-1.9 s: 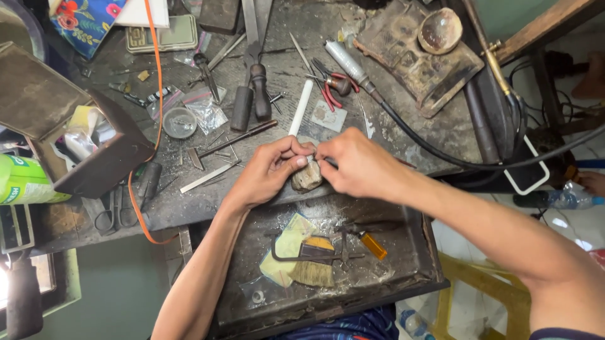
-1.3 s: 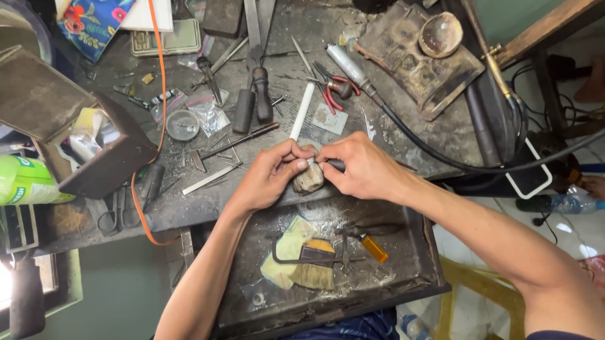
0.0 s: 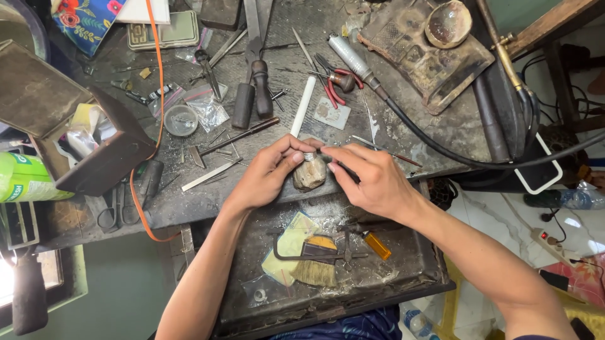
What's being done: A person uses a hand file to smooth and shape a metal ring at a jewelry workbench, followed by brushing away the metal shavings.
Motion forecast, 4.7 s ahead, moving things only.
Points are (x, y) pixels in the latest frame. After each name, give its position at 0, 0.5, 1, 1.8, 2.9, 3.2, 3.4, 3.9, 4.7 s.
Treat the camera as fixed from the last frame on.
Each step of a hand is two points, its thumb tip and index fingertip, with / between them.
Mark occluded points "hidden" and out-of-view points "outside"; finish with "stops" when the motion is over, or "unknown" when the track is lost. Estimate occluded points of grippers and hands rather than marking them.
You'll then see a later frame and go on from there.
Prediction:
right hand: (329, 164)/(320, 153) (324, 166)/(315, 161) (325, 163)/(316, 161) (321, 162)/(326, 169) (329, 159)/(331, 164) (324, 162)/(330, 160) (320, 159)/(326, 164) (322, 162)/(318, 163) (322, 161)/(315, 160)

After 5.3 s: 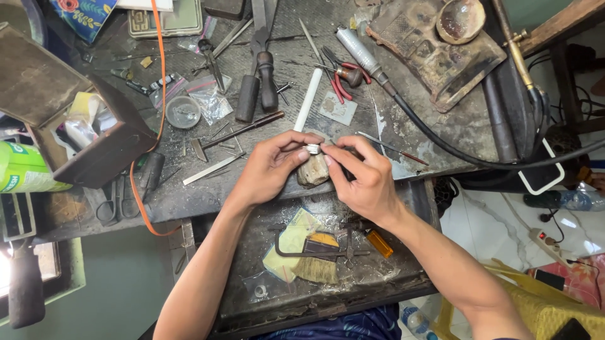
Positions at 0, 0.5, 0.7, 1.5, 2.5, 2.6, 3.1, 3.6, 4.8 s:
small hand file with dark handle: (342, 168) (341, 172) (339, 172) (355, 162) (360, 103) (361, 105) (360, 103) (368, 113) (368, 113)
left hand: (309, 153)/(319, 140) (306, 149)/(319, 136) (305, 147)/(318, 134) (306, 148)/(319, 136) (304, 152)/(314, 137) (305, 152)/(315, 137) (306, 154)/(315, 138) (311, 151)/(315, 138) (287, 149)/(291, 144)
right hand: (331, 154)/(323, 148) (329, 158)/(320, 150) (326, 161)/(320, 152) (351, 154)/(343, 129) (357, 111)/(359, 96) (355, 112)/(359, 96) (355, 109)/(359, 91) (178, 151)/(178, 152) (166, 117)/(173, 116)

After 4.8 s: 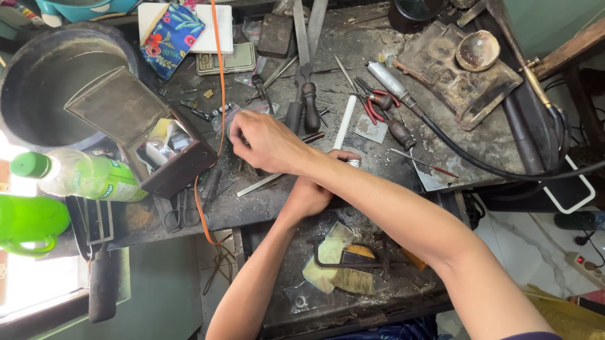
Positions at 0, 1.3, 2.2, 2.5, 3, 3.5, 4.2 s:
left hand: (332, 166)/(335, 162) (342, 173)/(347, 166) (342, 158)/(347, 150) (342, 158)/(346, 151) (342, 158)/(346, 150) (345, 166)/(342, 155) (343, 166)/(339, 161)
right hand: (234, 140)/(238, 139) (264, 84)/(249, 77) (360, 165)/(358, 164) (360, 166)/(359, 167) (360, 165)/(358, 167) (361, 164)/(359, 168) (354, 162)/(352, 167)

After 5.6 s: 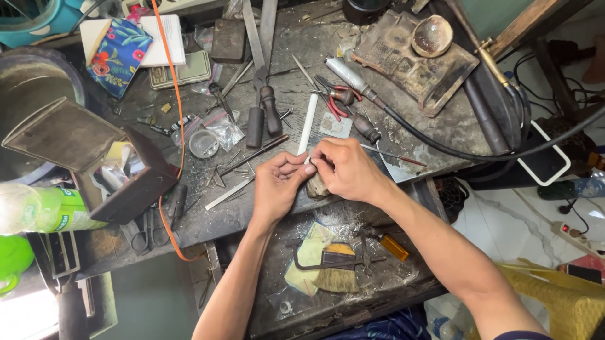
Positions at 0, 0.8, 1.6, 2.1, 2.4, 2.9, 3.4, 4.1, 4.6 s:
silver metal ring: (309, 161) (299, 159) (303, 161) (303, 163) (303, 163) (304, 164) (307, 164) (314, 176) (303, 189)
flat brush with yellow handle: (337, 267) (337, 267) (337, 267) (340, 268) (334, 267) (326, 270) (336, 293) (371, 218) (342, 205)
jeweler's saw with dark frame: (357, 251) (357, 251) (357, 251) (357, 251) (357, 246) (358, 246) (355, 251) (355, 267) (355, 267)
left hand: (313, 167)/(307, 161) (308, 165)/(296, 144) (309, 168)/(299, 147) (311, 170)/(298, 149) (311, 170)/(299, 150) (313, 171)/(300, 150) (314, 171)/(307, 157) (322, 184)/(313, 163) (305, 202)/(304, 191)
right hand: (315, 159)/(319, 163) (300, 88)/(297, 88) (342, 295)/(342, 266) (328, 294)/(334, 253) (336, 288)/(327, 254) (326, 287)/(314, 254) (326, 294)/(319, 255) (371, 227)/(371, 205) (334, 207)/(335, 189)

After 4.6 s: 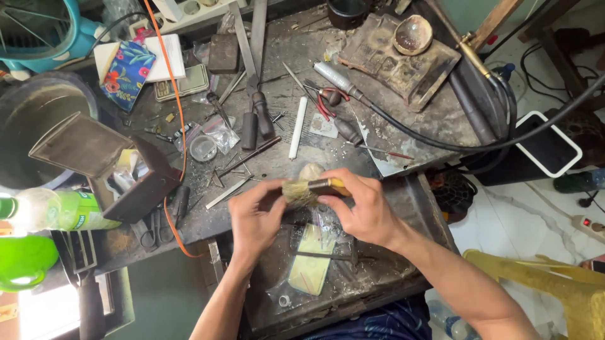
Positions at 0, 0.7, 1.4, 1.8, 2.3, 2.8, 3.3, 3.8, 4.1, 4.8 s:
silver metal ring: (290, 182) (278, 199) (284, 199) (288, 200) (286, 193) (287, 195) (282, 194) (287, 186) stops
flat brush with yellow handle: (312, 189) (328, 188) (316, 197) (327, 183) (325, 187) (317, 192) (315, 194) (331, 232) (335, 232) (336, 236)
left hand: (293, 195)/(290, 184) (288, 196)/(287, 195) (305, 202)/(298, 192) (300, 207)/(291, 194) (297, 200)/(290, 185) (297, 200)/(287, 192) (294, 199)/(283, 190) (298, 189)/(290, 179) (294, 187)/(288, 184) (265, 217)/(265, 202)
right hand: (317, 197)/(316, 179) (330, 198)/(338, 188) (326, 211)/(334, 202) (340, 195)/(345, 186) (339, 202)/(346, 196) (331, 207)/(337, 197) (328, 208)/(337, 200) (333, 242)/(332, 219) (344, 235)/(346, 219) (324, 89)/(328, 84)

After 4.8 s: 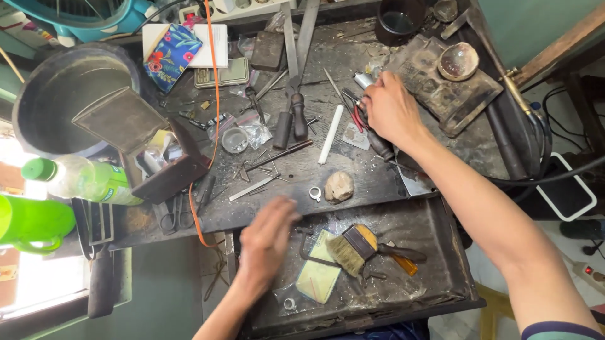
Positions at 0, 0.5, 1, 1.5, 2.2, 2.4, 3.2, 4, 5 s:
silver metal ring: (315, 194) (315, 194) (315, 194) (318, 191) (344, 178) (347, 179) (343, 187) hidden (345, 173)
graver with round wooden handle: hidden hidden hidden (350, 147) (375, 180) (377, 183) (377, 191) (369, 208) (377, 188)
left hand: (293, 218)/(295, 204) (203, 211)/(210, 206) (251, 193)/(249, 188) (322, 177)/(322, 162) (339, 183)/(345, 178) (337, 183)/(345, 179) (332, 187)/(340, 185) (341, 197)/(345, 197) (344, 174)/(347, 166)
right hand: (364, 101)/(368, 96) (362, 110)/(362, 106) (357, 139)/(354, 140) (342, 153)/(339, 151) (355, 176)/(354, 169) (354, 180)/(354, 173) (353, 188)/(353, 182) (349, 198)/(345, 195) (363, 178)/(353, 171)

